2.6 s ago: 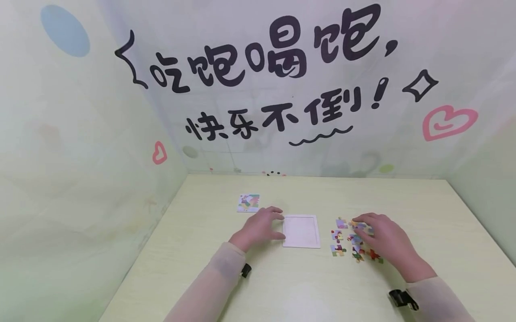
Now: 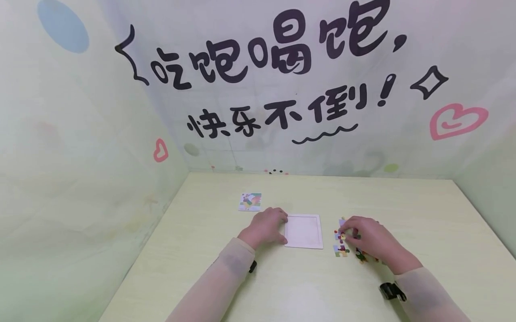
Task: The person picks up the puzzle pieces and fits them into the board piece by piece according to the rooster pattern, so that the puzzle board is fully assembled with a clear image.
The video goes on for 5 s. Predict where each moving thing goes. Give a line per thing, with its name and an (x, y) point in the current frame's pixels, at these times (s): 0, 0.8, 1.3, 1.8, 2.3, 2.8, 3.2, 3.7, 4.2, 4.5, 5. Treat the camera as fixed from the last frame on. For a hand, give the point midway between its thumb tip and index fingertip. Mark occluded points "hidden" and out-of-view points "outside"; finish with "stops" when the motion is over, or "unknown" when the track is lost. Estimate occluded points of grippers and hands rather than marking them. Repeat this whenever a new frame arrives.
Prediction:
puzzle piece with red and yellow rooster head: (340, 235) (340, 234) (337, 230) (331, 229) (325, 229) (315, 228) (309, 227) (305, 227) (302, 226) (300, 224) (296, 224)
right hand: (344, 240) (345, 239) (342, 235) (336, 234) (330, 232) (320, 232) (313, 232) (309, 232) (306, 230) (304, 229) (301, 226)

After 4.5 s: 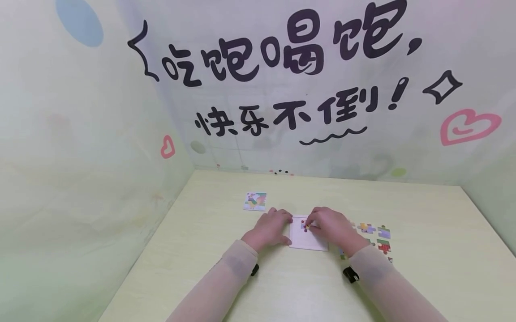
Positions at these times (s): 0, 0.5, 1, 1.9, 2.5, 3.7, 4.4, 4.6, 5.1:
right hand: (310, 230) (306, 228) (303, 226) (303, 224) (313, 229) (336, 236) (346, 238) (349, 238) (352, 237)

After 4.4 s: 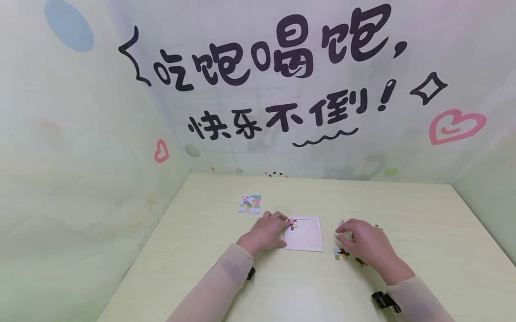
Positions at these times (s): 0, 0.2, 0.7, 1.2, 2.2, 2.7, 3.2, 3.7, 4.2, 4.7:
right hand: (340, 238) (342, 238) (345, 237) (347, 237) (357, 239) (362, 243) (362, 244) (361, 243) stops

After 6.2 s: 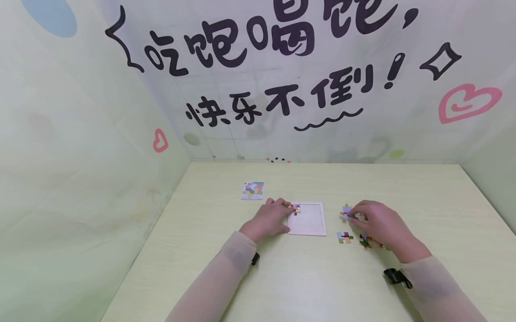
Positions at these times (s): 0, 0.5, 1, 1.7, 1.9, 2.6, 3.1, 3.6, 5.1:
blue and lavender puzzle piece: (346, 216) (338, 214) (331, 213) (318, 211) (316, 211) (307, 209) stops
right hand: (352, 222) (343, 219) (336, 218) (323, 215) (321, 214) (312, 213) (309, 212) stops

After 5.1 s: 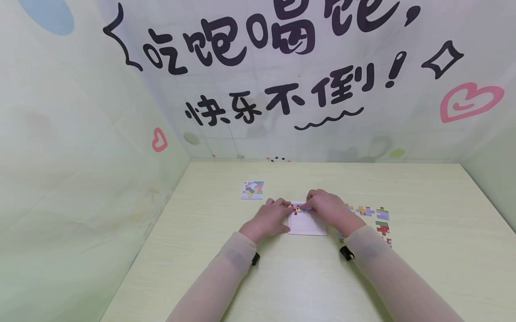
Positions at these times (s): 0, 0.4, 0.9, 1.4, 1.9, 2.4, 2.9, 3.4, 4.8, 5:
right hand: (306, 212) (306, 213) (313, 213) (321, 214) (332, 215) (339, 215) (348, 217) (358, 219) (384, 230) (386, 230)

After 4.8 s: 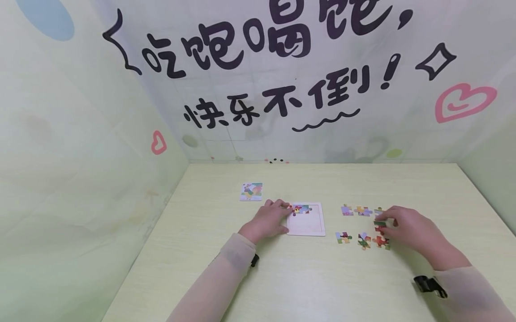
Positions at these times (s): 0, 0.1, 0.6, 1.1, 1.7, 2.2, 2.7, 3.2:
green and red puzzle piece: (381, 226) (381, 226) (381, 228) (382, 227) (375, 222) (361, 217) (350, 215) (340, 214)
right hand: (381, 229) (383, 230) (386, 231) (386, 232) (378, 228) (364, 223) (353, 220) (344, 218)

